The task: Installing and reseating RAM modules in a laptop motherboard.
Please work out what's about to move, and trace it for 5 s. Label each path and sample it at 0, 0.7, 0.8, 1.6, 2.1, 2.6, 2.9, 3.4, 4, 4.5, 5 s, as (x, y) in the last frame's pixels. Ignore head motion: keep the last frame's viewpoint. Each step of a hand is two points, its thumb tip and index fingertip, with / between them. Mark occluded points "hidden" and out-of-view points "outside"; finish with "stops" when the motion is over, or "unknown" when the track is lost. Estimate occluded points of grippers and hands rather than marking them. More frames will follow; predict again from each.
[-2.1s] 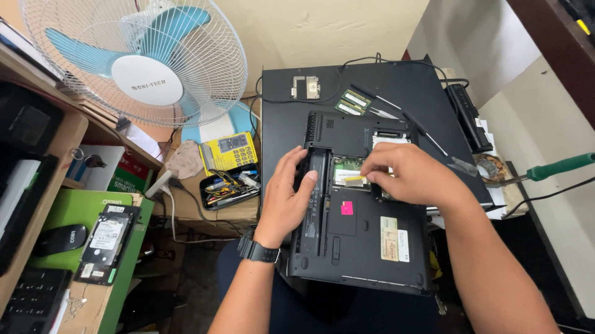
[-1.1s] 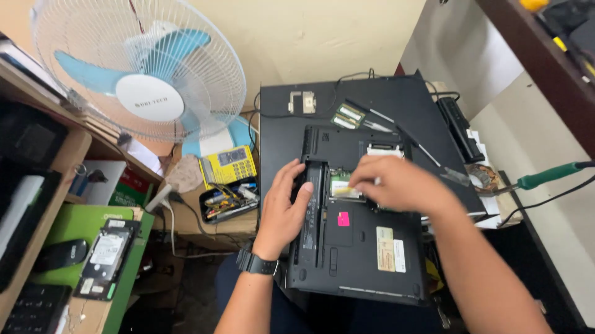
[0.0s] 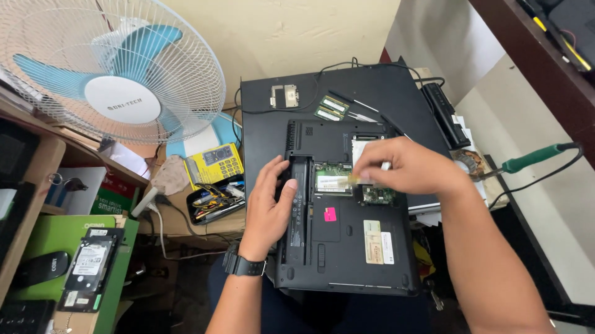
yellow brush: (354, 180) (335, 188) (336, 186) (385, 154) (422, 95) (416, 103) (413, 107) (408, 114) stops
silver tweezers: (363, 117) (363, 117) (363, 117) (363, 117) (363, 117) (363, 117) (350, 117) (401, 81) (410, 100) stops
long black-handled screwdriver: (394, 127) (394, 127) (394, 127) (394, 127) (394, 127) (394, 127) (394, 127) (394, 127) (392, 122) (386, 102) (392, 109)
right hand: (366, 172)/(357, 179) (342, 182)/(336, 186) (346, 182)/(340, 187) (392, 155)/(384, 146) (422, 105)/(423, 94) (377, 110)/(374, 113) (356, 119)/(360, 124) (402, 84)/(407, 90) (396, 121)/(399, 124) (390, 108)/(391, 107) (371, 100)/(370, 105)

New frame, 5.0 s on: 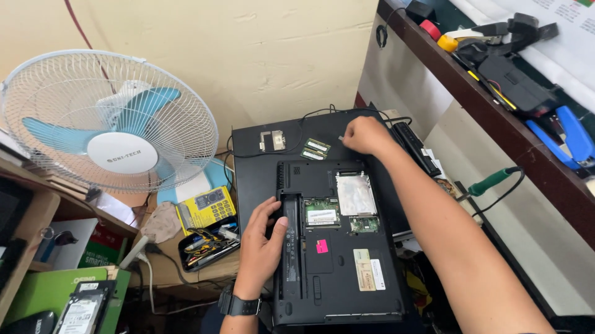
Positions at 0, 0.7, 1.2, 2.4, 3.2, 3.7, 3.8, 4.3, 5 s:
black laptop: (338, 239) (338, 239) (333, 237) (332, 228) (290, 254) (292, 249) (293, 246) (335, 232) (249, 297)
long black-handled screwdriver: (367, 146) (377, 153) stops
black-handled screwdriver: (342, 138) (373, 155) stops
left hand: (283, 219)/(282, 204) (283, 219)/(280, 204) (282, 239)/(274, 220) (272, 306)/(268, 280) (238, 317)/(232, 289) (227, 315)/(223, 288) (225, 316)/(222, 287) (215, 331)/(230, 305) (186, 287)/(192, 281)
right hand: (348, 139)/(348, 144) (383, 172)/(385, 173) (383, 245)/(390, 226) (374, 269)/(379, 227) (337, 300)/(338, 284) (332, 308)/(334, 279) (334, 309)/(339, 276) (366, 319)/(395, 280) outside/(257, 328)

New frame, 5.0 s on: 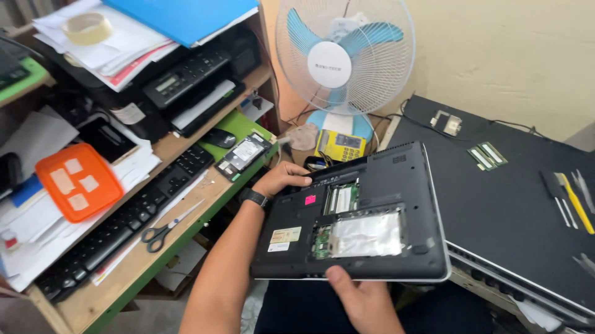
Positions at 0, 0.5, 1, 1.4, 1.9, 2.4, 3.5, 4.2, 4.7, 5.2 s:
black laptop: (349, 220) (342, 221) (357, 215) (389, 207) (445, 232) (459, 233) (461, 233) (475, 225) (480, 216) (480, 216)
green RAM module: (493, 154) (493, 154) (493, 154) (493, 154) (493, 154) (493, 154) (487, 154) (498, 146) (521, 135) (507, 136)
green RAM module: (481, 159) (481, 159) (481, 159) (481, 159) (481, 159) (481, 159) (478, 151) (493, 146) (508, 133) (493, 132)
left hand: (311, 180)/(315, 181) (308, 177)/(311, 175) (307, 170)/(308, 165) (319, 192)/(320, 183) (373, 237)/(370, 230) (389, 243)/(382, 234) (389, 247)/(380, 234) (403, 240)/(392, 227) (403, 230)/(401, 210) outside/(434, 327)
right hand: (334, 269)/(344, 242) (320, 273)/(314, 272) (349, 261)/(362, 239) (446, 211)/(448, 199) (501, 210)/(516, 236) (517, 213)/(523, 222) (476, 153)/(484, 148) (494, 151)/(503, 143) (511, 136)/(518, 127) (497, 140)/(500, 126)

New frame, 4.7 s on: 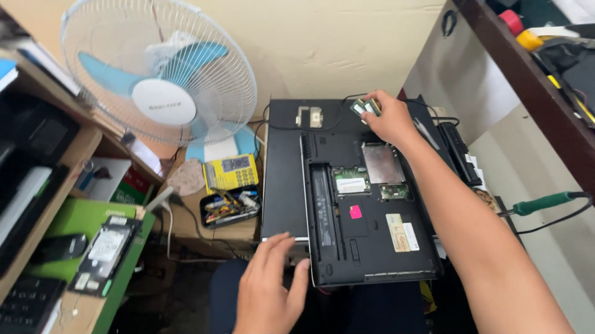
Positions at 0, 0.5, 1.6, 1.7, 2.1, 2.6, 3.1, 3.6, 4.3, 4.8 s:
green RAM module: (370, 107) (360, 114) (342, 144) (338, 152) (350, 153) (343, 154) (343, 158) (345, 163) (338, 156) (347, 145)
green RAM module: (360, 109) (348, 115) (330, 149) (323, 154) (311, 167) (308, 169) (306, 168) (306, 168) (305, 172) (298, 171)
left hand: (310, 265)/(300, 242) outside (339, 171)/(325, 144) (331, 170)/(322, 151) (312, 177)/(314, 170) (311, 178)/(312, 173) (311, 178)/(306, 165) (317, 177)/(321, 164) (319, 185)/(288, 154) (317, 185)/(280, 156)
right hand: (363, 112)/(365, 101) (355, 121)/(351, 107) (336, 157)/(338, 126) (334, 162)/(334, 137) (348, 145)/(353, 132) (345, 148)/(347, 140) (346, 150)/(346, 143) (350, 151)/(346, 145) (346, 161)/(344, 140) (353, 153)/(350, 134)

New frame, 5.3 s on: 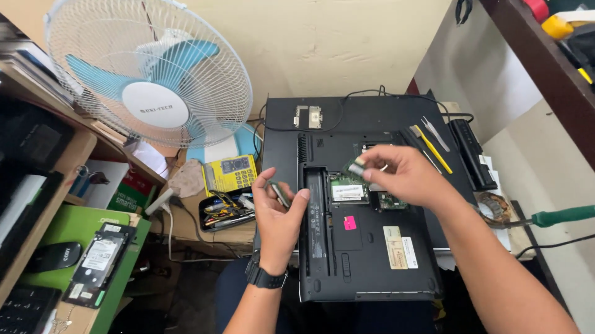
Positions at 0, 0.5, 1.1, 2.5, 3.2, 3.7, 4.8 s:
green RAM module: (358, 170) (345, 182) (344, 184) (345, 189) stops
left hand: (304, 191)/(273, 172) (303, 193)/(298, 183) (305, 193)/(301, 186) stops
right hand: (367, 174)/(359, 165) (354, 181)/(349, 180) (351, 179)/(346, 183) (349, 183)/(345, 187) stops

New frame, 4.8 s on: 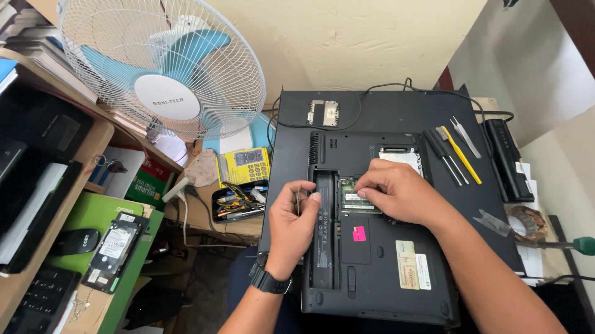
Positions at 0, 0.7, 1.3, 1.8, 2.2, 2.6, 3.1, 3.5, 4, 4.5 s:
green RAM module: (357, 198) (356, 198) (357, 198) (358, 202) (357, 199) (358, 199) (357, 204) (357, 210) stops
green RAM module: (298, 203) (299, 203) (299, 204) (300, 202) (298, 201) (300, 200) (300, 201) (297, 196) (341, 200) (357, 200)
left hand: (315, 195)/(314, 188) (315, 195)/(314, 188) (315, 195)/(314, 188) (315, 194)/(315, 187) (315, 192)/(313, 185) (318, 194)/(315, 186) (316, 196)/(314, 188) (315, 195)/(308, 181) (336, 216)/(349, 173) (344, 210)/(351, 181)
right hand: (365, 191)/(356, 192) (366, 192)/(357, 193) (364, 192)/(357, 194) (362, 198)/(359, 201) (363, 191)/(358, 195) (361, 196)/(361, 200) (361, 199)/(358, 202) (386, 185)/(377, 179) (378, 193)/(370, 173) (381, 203)/(373, 196)

